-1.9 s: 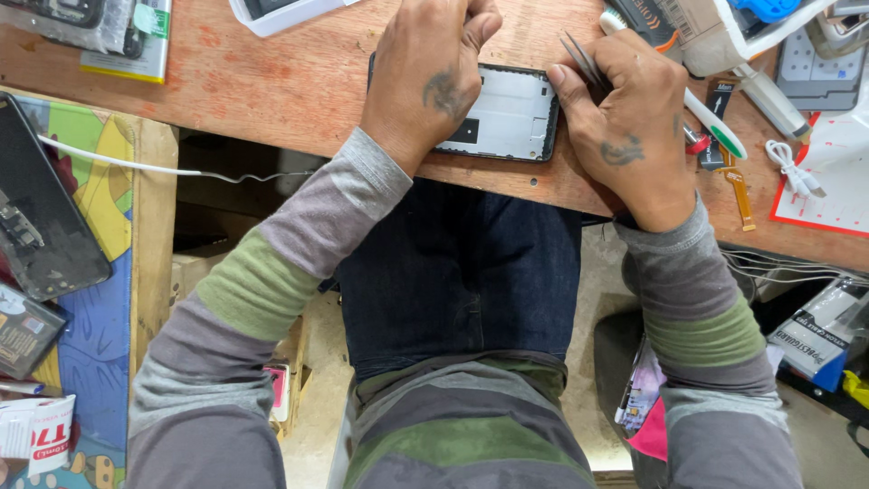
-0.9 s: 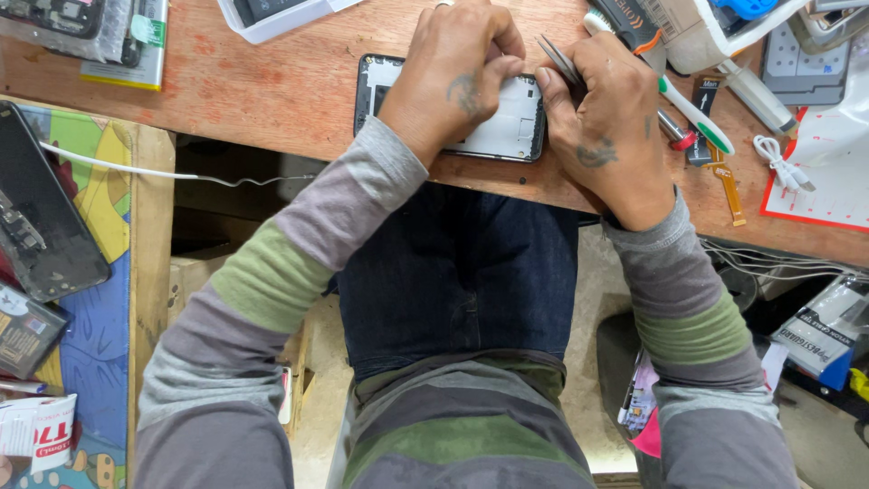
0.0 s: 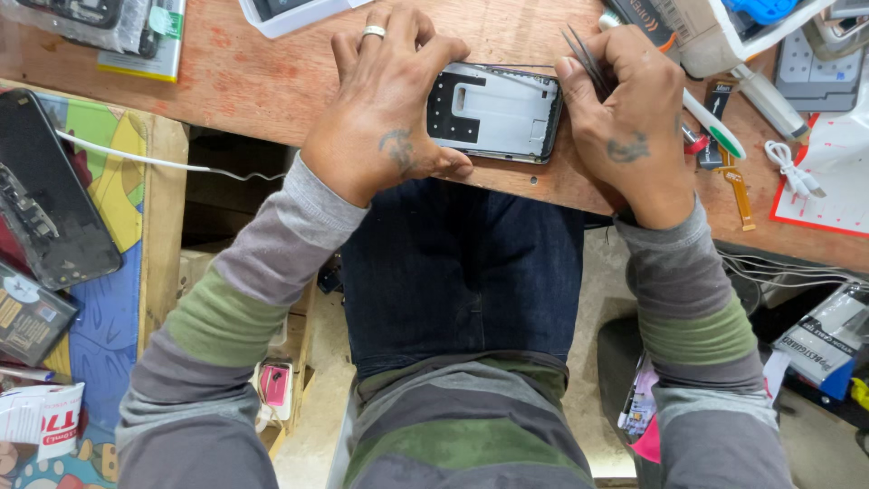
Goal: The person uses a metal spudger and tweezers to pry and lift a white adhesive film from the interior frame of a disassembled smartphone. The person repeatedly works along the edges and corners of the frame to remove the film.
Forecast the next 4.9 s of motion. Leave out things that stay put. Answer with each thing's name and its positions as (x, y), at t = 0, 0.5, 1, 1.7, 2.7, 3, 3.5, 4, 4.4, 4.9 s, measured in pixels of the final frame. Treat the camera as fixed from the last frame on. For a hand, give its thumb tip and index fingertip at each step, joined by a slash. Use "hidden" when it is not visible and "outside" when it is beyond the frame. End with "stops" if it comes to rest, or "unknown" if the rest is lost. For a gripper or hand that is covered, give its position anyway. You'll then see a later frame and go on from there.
smartphone frame with white interior: (464, 111) (463, 109) (485, 101) (508, 235) (457, 199) (468, 206) (478, 154) (481, 154) (481, 134) (474, 121)
metal tweezers: (591, 65) (616, 68) (656, 82) (710, 178) (634, 134) (596, 121) (619, 91) (611, 92) (626, 88) (627, 111)
left hand: (461, 191)/(457, 55) (464, 159)/(450, 62) (489, 158)/(446, 0) (470, 328)/(417, 143) (409, 271)/(375, 114) (427, 275)/(388, 124) (417, 214)/(378, 66) (410, 208)/(374, 74) (411, 174)/(385, 154) (373, 128)/(385, 132)
right hand: (565, 54)/(589, 68) (577, 77)/(558, 73) (583, 101)/(575, 72) (633, 203)/(627, 173) (577, 134)/(565, 128) (543, 133)/(541, 149) (561, 108)/(557, 118) (561, 111)/(556, 127) (570, 102)/(562, 112) (569, 102)/(568, 111)

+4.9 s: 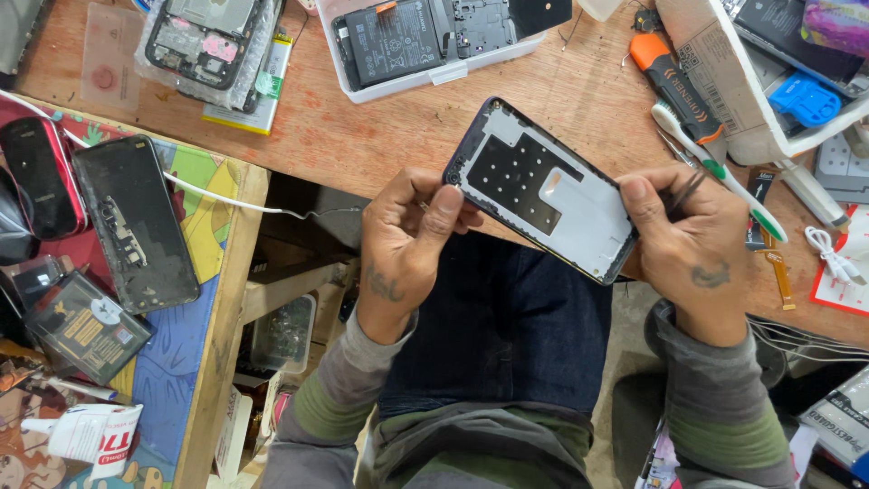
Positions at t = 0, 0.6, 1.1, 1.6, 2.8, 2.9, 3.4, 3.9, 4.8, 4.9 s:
smartphone frame with white interior: (542, 190) (526, 174) (521, 174) (524, 175) (525, 187) (527, 185) stops
metal tweezers: (683, 194) (580, 244) (597, 222) (580, 238) (536, 228) (533, 226) (517, 232) (509, 231) (491, 220) (490, 219)
left hand: (456, 192)/(463, 194) (471, 184)/(456, 181) (470, 184)/(460, 178) (469, 186)/(450, 176) (463, 186)/(454, 156) (459, 192)/(453, 162) stops
right hand: (629, 180)/(626, 187) (530, 242)/(554, 224) (550, 222)/(568, 215) (535, 239)/(556, 233) (535, 230)/(519, 209) (530, 230)/(516, 211) (525, 241)/(499, 212) (518, 243)/(490, 210) (497, 233)/(476, 201) (495, 231)/(473, 200)

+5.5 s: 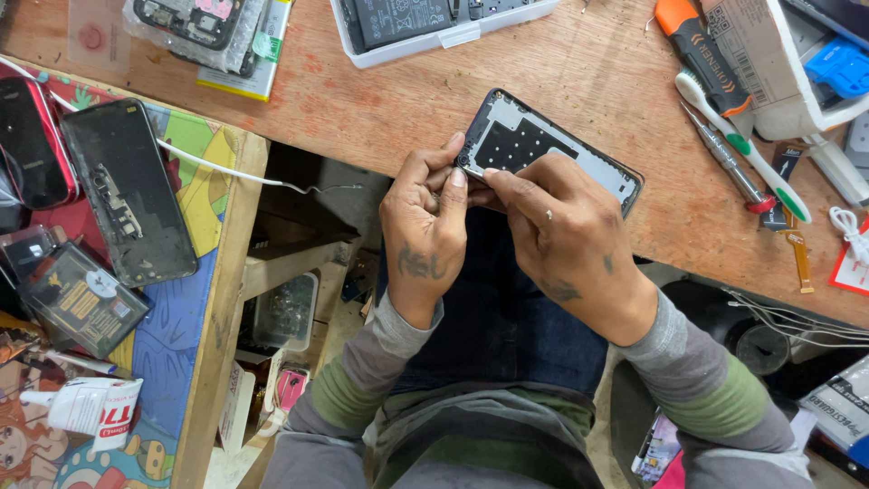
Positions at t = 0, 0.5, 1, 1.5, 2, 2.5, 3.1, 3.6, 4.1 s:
metal tweezers: (508, 192) (537, 212) (529, 203) (534, 201) (527, 199) stops
right hand: (508, 200)/(489, 174) (538, 220)/(521, 192) (533, 210)/(515, 188) (538, 209)/(519, 187) (533, 210)/(511, 190) (527, 212)/(502, 185) stops

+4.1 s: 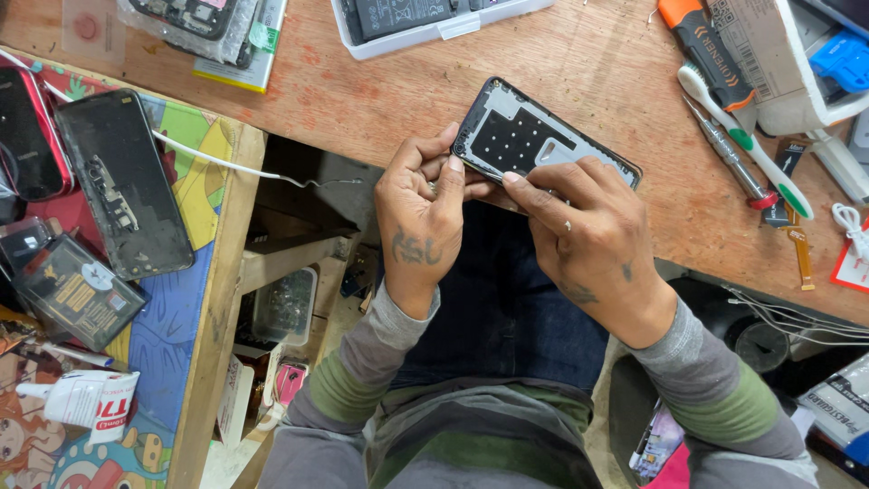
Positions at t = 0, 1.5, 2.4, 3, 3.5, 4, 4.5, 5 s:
metal tweezers: (524, 197) (502, 184) (526, 197) (549, 208) (548, 217) (571, 197) (542, 208) (524, 200)
left hand: (456, 153)/(461, 129) (447, 154)/(462, 129) (459, 153)/(464, 136) (464, 160)/(467, 143) (466, 202)/(468, 208) (469, 172)/(470, 145) (471, 157)/(469, 151) (470, 157)/(471, 148)
right hand: (532, 205)/(506, 178) (510, 198)/(484, 164) (532, 208)/(513, 183) (553, 211)/(530, 182) (548, 229)/(538, 208) (544, 195)/(558, 188) (552, 214)/(527, 182) (541, 214)/(514, 174)

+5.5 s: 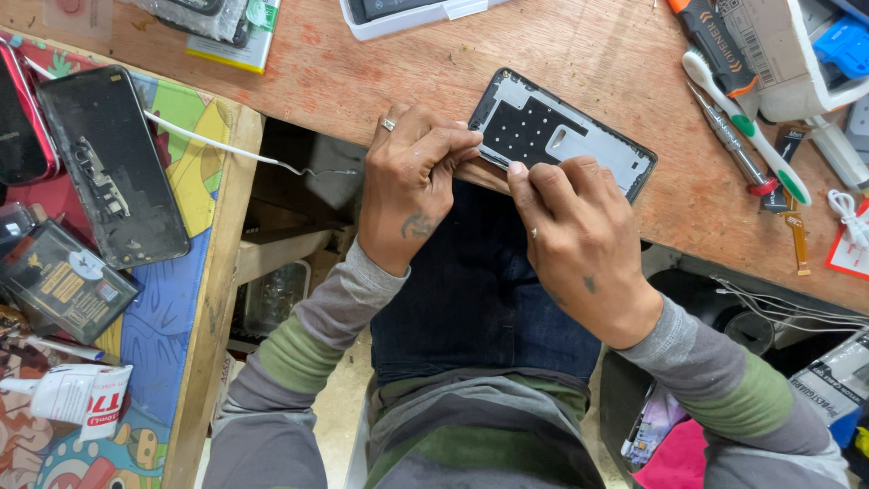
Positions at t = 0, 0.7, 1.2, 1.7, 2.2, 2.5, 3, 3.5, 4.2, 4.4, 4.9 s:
metal tweezers: (519, 189) (513, 189) (503, 177) (509, 193) (537, 206) (537, 231) (596, 208) (628, 197) (656, 240) (657, 247) (645, 245)
left hand: (469, 143)/(475, 133) (464, 144)/(469, 133) (454, 142)/(472, 133) (460, 140)/(471, 131) (464, 155)/(479, 129) (484, 225)/(475, 220) (499, 187)/(499, 160) (514, 173)/(515, 164) (520, 165)/(511, 162) (542, 192)/(506, 197) (588, 216)/(590, 206)
right hand: (530, 208)/(513, 162) (527, 210)/(507, 160) (515, 192)/(495, 151) (518, 202)/(494, 172) (552, 218)/(523, 185) (549, 237)/(516, 214) (562, 220)/(575, 191) (583, 209)/(596, 180) (651, 249)/(641, 220) (645, 248)/(643, 232) (648, 256)/(634, 234)

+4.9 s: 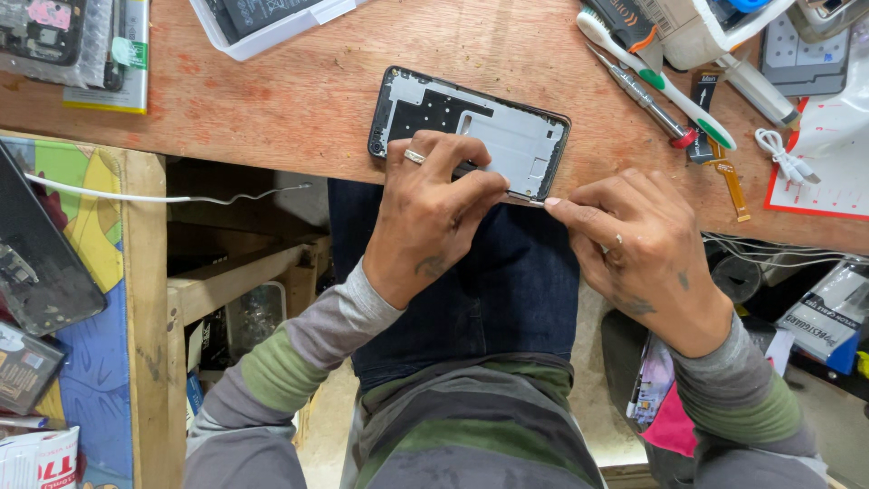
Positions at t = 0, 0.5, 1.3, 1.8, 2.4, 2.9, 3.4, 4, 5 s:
metal tweezers: (568, 216) (574, 213) (557, 213) (563, 213) (545, 207) (544, 208) (539, 206) (533, 204) (519, 192)
left hand: (502, 197)/(501, 187) (509, 189)/(496, 183) (508, 186)/(496, 182) (509, 186)/(496, 180) (497, 179)/(498, 177) (474, 177)/(498, 167) (472, 173)/(491, 162) (463, 173)/(487, 161) (440, 167)/(481, 138)
right hand: (576, 226)/(552, 207) (575, 222)/(561, 204) (573, 227)/(542, 199) (579, 226)/(550, 200) (562, 221)/(529, 197) (558, 220)/(529, 199) (552, 213)/(523, 197) (542, 211)/(515, 194) (536, 207)/(505, 190)

